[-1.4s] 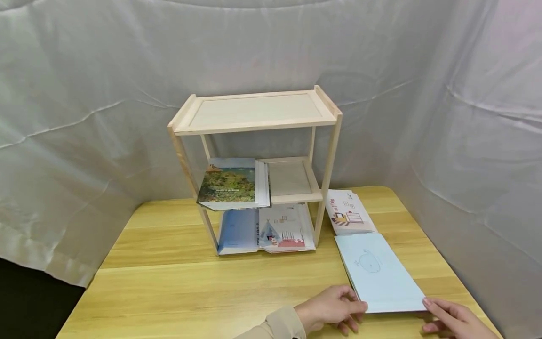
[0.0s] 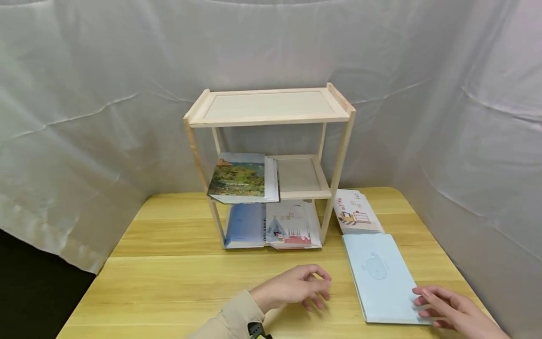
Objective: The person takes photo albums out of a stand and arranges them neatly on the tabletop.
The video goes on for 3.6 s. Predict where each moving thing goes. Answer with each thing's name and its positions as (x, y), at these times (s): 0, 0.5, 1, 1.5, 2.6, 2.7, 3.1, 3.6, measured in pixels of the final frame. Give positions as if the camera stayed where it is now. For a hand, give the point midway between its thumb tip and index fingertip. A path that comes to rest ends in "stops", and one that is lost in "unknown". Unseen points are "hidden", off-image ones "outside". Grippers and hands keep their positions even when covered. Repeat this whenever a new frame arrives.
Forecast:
left hand: (331, 283) (306, 264) (274, 247) (245, 228) (218, 202) stops
right hand: (417, 291) (396, 276) (376, 262) (345, 243) (292, 209) (289, 207) (279, 202) (279, 202)

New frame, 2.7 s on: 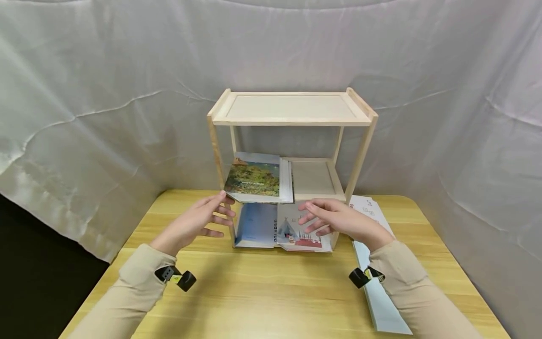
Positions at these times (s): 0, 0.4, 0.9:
right hand: (303, 208) (294, 204) (293, 203)

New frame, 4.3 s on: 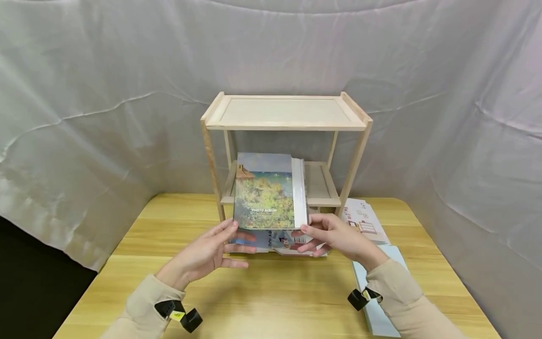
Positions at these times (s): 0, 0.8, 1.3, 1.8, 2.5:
landscape painting photo album: hidden (284, 213) (293, 228) (294, 229) (294, 233)

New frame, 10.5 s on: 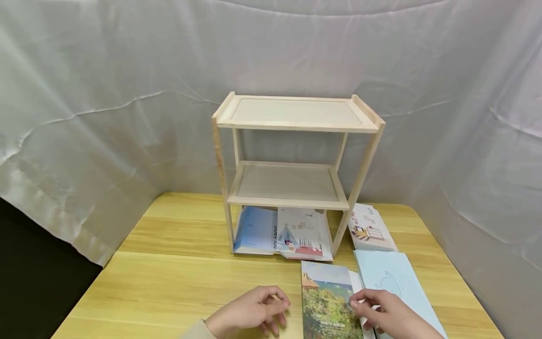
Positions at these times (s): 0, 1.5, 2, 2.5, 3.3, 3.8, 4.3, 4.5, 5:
left hand: (289, 305) (279, 260) (280, 256) (282, 252) (287, 253) (288, 253) (284, 247) (282, 244) (279, 242)
right hand: (353, 304) (333, 261) (331, 256) (333, 257) (334, 260) (334, 259) (327, 255) (327, 259) (326, 254)

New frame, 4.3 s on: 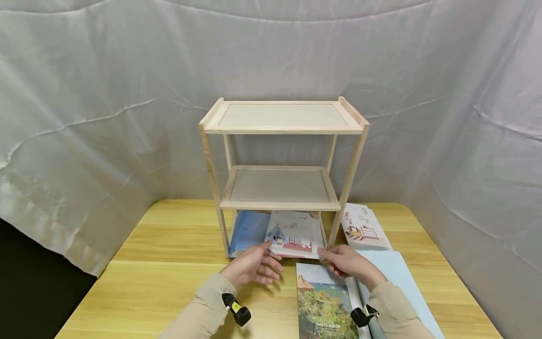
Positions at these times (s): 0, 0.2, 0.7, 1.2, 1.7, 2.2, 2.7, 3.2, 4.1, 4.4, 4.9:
white and pink album with tent illustration: (295, 234) (294, 233) (294, 233) (292, 232) (287, 233) (282, 237) (277, 243) (267, 253) (253, 280) (252, 284) (249, 294)
left hand: (278, 250) (276, 247) (273, 244) (270, 245) (266, 250) (262, 258) (256, 269) (247, 285) (233, 315) (231, 319) (228, 327)
right hand: (321, 256) (321, 260) (320, 255) (321, 255) (319, 260) (317, 266) (311, 273) (303, 287) (289, 321) (286, 327) (285, 333)

